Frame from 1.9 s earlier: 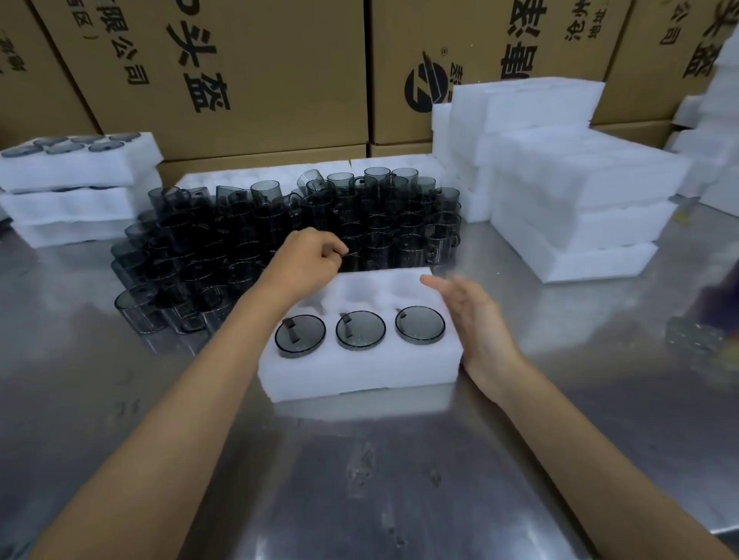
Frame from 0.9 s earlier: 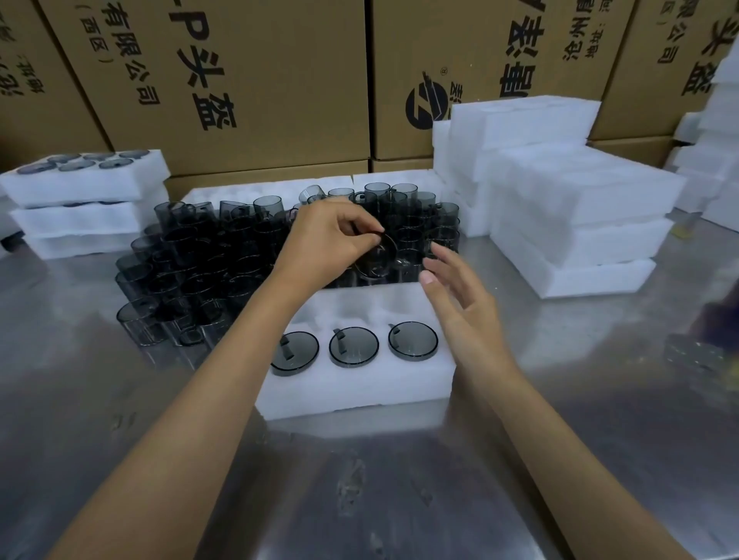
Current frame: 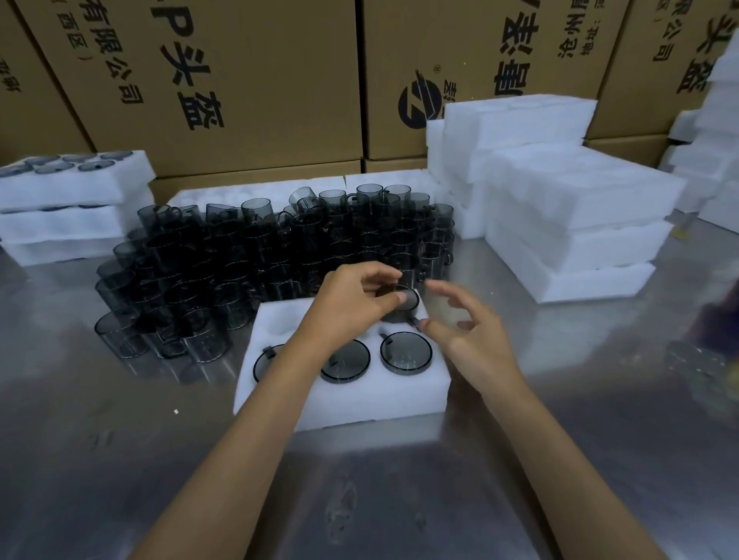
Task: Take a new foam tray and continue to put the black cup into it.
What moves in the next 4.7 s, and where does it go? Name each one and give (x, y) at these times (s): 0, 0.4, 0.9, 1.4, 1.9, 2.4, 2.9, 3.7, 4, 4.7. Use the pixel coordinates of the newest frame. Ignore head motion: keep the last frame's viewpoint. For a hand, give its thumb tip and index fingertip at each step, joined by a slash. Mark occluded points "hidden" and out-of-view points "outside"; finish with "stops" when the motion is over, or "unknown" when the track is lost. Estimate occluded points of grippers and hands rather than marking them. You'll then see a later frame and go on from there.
black translucent cup: hidden hidden hidden hidden hidden (324, 260) (343, 300) (345, 316) stops
left hand: (403, 295)/(403, 274) (397, 305)/(399, 281) (278, 288)/(302, 280) (284, 291)/(288, 308) (277, 288)/(268, 317) (311, 260)/(328, 250) (322, 281)/(330, 274) (327, 299)/(348, 287) (329, 308)/(348, 292) (213, 339)/(213, 325)
right hand: (417, 319)/(418, 286) (416, 316)/(406, 291) (416, 322)/(403, 297) (426, 324)/(410, 298) (425, 328)/(406, 301) (373, 275)/(369, 258) (354, 298)/(344, 274) (370, 306)/(354, 298) (372, 316)/(357, 316) (374, 307)/(364, 313)

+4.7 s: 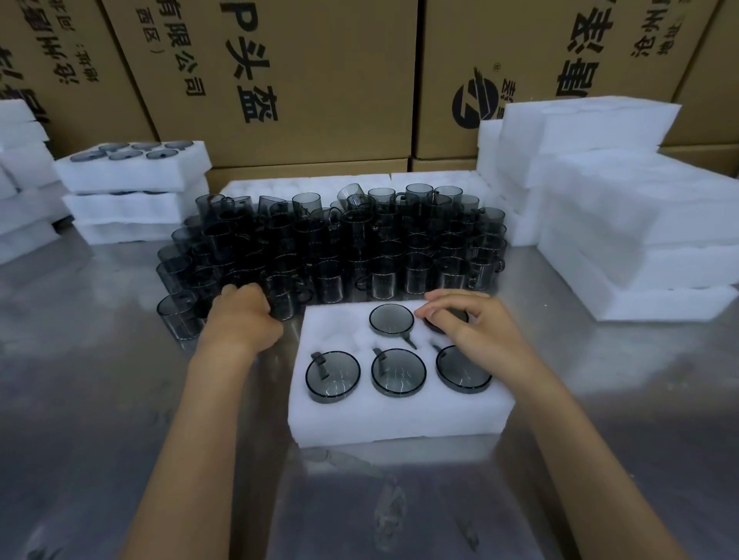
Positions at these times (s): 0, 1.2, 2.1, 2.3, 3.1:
black translucent cup: hidden (422, 275) (334, 308) (336, 314) (339, 324)
left hand: (264, 329)/(264, 315) (365, 282)/(379, 275) (349, 335)/(319, 310) (352, 344)/(327, 314) (334, 321)/(327, 305)
right hand: (426, 311)/(416, 316) (400, 307)/(421, 251) (350, 331)/(337, 288) (363, 322)/(335, 292) (350, 321)/(346, 297)

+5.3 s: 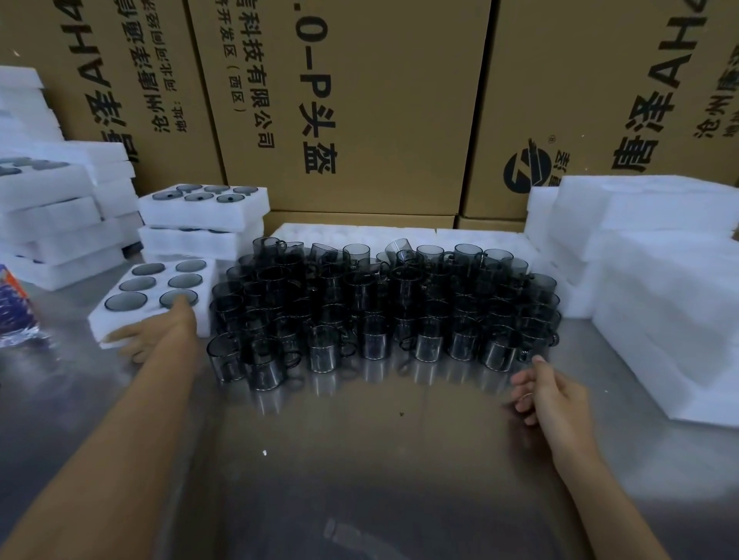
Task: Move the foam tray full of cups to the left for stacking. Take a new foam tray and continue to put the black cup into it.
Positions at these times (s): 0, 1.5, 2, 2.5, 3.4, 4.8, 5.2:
white foam tray: (691, 283) (691, 283) (735, 288) (544, 219) (444, 448) stops
left hand: (180, 300)/(108, 345) (502, 307)/(486, 268) outside/(727, 296) (611, 334)/(604, 309) (400, 356)/(413, 356) (361, 339)/(371, 340) (365, 339)/(375, 340)

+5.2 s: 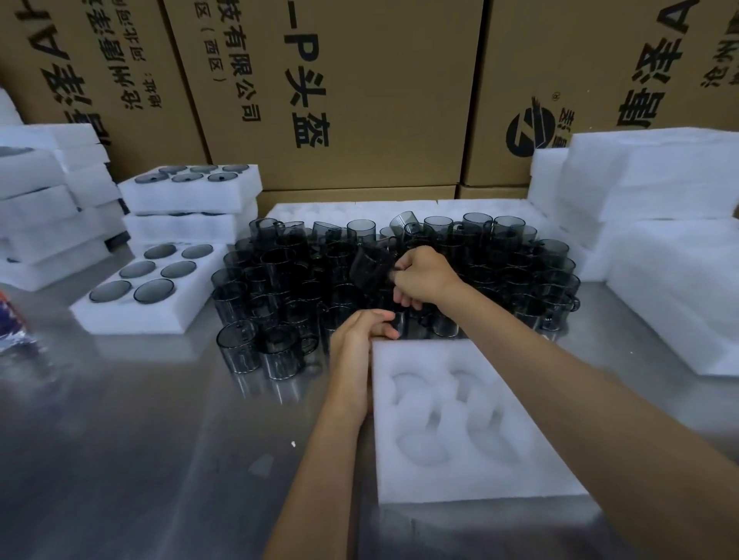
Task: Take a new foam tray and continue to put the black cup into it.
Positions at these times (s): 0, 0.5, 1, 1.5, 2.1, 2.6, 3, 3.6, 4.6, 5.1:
black translucent cup: (371, 269) (464, 299) (488, 306) (459, 345) (434, 355) (420, 367) (412, 371) (414, 375) (446, 377) (446, 377)
black translucent cup: hidden hidden hidden hidden hidden hidden hidden hidden (369, 270) (469, 293)
left hand: (388, 317)/(397, 318) (455, 328)/(444, 257) (477, 341)/(459, 276) (434, 355)/(437, 309) (404, 336)/(412, 284) (407, 333)/(420, 323) (391, 345)/(386, 318) (377, 331)/(381, 327) (371, 290)/(369, 283) (449, 318)/(448, 257)
right hand: (399, 277)/(395, 285) (462, 333)/(477, 333) (468, 336)/(487, 351) (471, 340)/(465, 334) (426, 389)/(406, 396) (436, 372)/(420, 326) (436, 381)/(412, 335) (436, 387)/(413, 344) (473, 329)/(467, 300) (463, 325)/(478, 278)

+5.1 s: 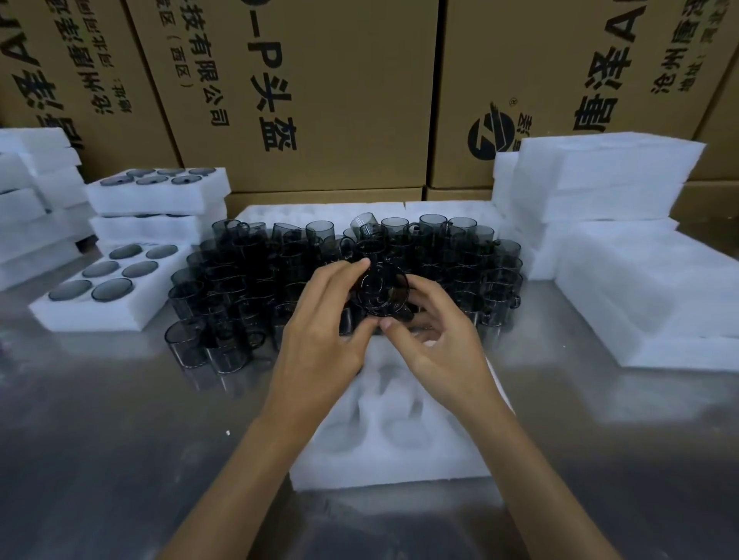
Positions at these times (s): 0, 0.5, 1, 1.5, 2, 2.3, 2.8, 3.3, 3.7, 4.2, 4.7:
black translucent cup: (383, 289) (387, 337) (393, 347) (393, 349) (394, 356) (394, 362) (403, 363) stops
black translucent cup: hidden hidden hidden hidden hidden hidden hidden (292, 256) (328, 246) (447, 311) (440, 307)
left hand: (370, 313)/(363, 255) (375, 348)/(377, 306) (374, 355)/(388, 315) (383, 353)/(394, 323) (385, 364)/(394, 319) (385, 371)/(393, 327) (359, 333)/(368, 295) (299, 267)/(296, 255) (336, 267)/(328, 262) (441, 342)/(418, 271) (443, 341)/(410, 337)
right hand: (382, 319)/(396, 275) (398, 318)/(421, 338) (414, 342)/(434, 357) (425, 337)/(434, 359) (410, 355)/(396, 325) (407, 361)/(395, 330) (443, 326)/(432, 323) (452, 339)/(460, 350) (470, 320)/(457, 320) (452, 306)/(442, 281) (454, 301)/(450, 294)

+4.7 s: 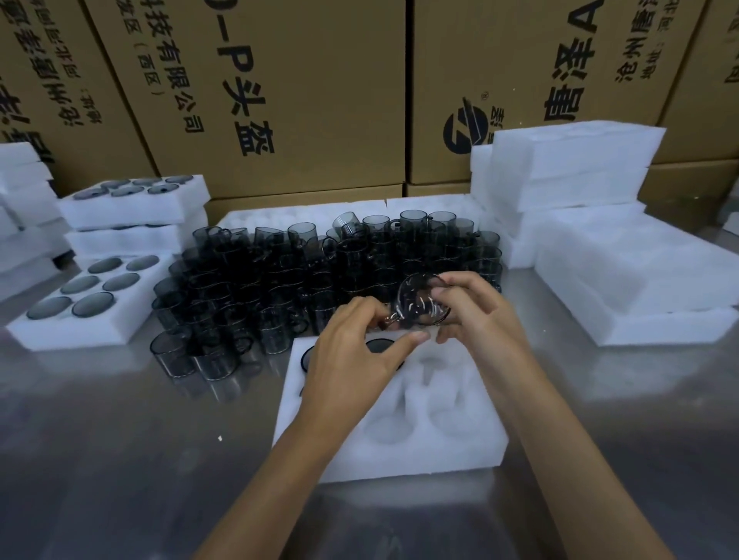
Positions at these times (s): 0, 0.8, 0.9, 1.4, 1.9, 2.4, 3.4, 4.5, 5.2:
black translucent cup: (420, 300) (435, 339) (435, 340) (438, 344) (437, 352) stops
black translucent cup: hidden hidden hidden hidden hidden hidden (369, 288) (317, 399) (316, 411)
left hand: (425, 333)/(393, 331) (442, 352)/(428, 306) (438, 351)/(428, 308) (427, 351)/(425, 321) (426, 361)/(422, 331) (378, 306)/(399, 294) (375, 315)/(366, 304) (333, 427)/(323, 369) (323, 431)/(318, 387)
right hand: (433, 293)/(430, 287) (440, 312)/(430, 307) (439, 313)/(429, 307) (438, 319)/(426, 317) (435, 353)/(422, 311) (462, 309)/(445, 329) (429, 301)/(426, 280) (333, 363)/(332, 366) (324, 382)/(326, 383)

